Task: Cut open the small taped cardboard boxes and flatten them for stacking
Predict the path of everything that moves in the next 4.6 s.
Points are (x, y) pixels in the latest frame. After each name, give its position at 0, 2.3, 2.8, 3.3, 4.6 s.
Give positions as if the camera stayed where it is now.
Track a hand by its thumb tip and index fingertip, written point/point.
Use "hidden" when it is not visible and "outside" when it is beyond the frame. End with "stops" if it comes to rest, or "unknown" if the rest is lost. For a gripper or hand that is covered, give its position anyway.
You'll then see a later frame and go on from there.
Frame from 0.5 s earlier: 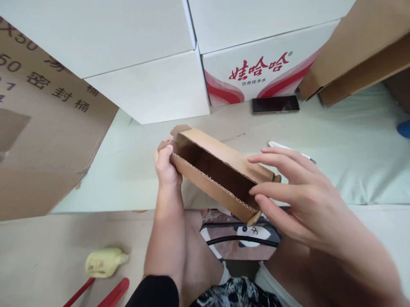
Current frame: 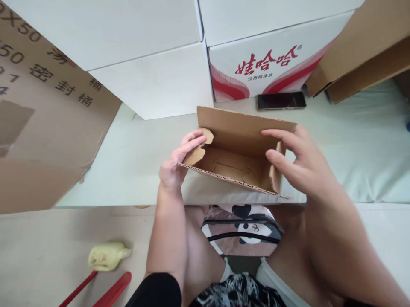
small brown cardboard box: (238, 153) (235, 163) (234, 157) (237, 152) (237, 152)
white pen-shaped cutter: (315, 155) (315, 155) (315, 155) (315, 155) (273, 140)
left hand: (174, 160)/(206, 140) (191, 142)/(203, 157) (176, 142)/(183, 137) (209, 157)/(218, 152) (218, 164)/(218, 152)
right hand: (263, 151)/(258, 135) (273, 161)/(284, 119) (267, 142)/(263, 135) (262, 144)/(255, 135) (245, 143)/(260, 141)

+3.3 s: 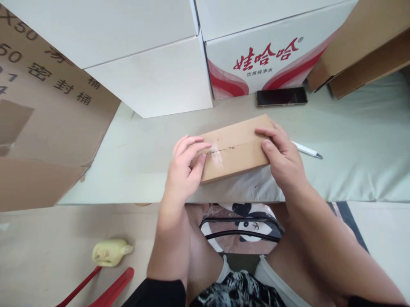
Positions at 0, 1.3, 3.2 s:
white pen-shaped cutter: (304, 149) (260, 140) (305, 125)
left hand: (205, 154)/(214, 150) (214, 162)/(215, 149) (213, 164)/(214, 147)
right hand: (259, 141)/(253, 132) (239, 140)/(255, 138) (287, 134)/(289, 129)

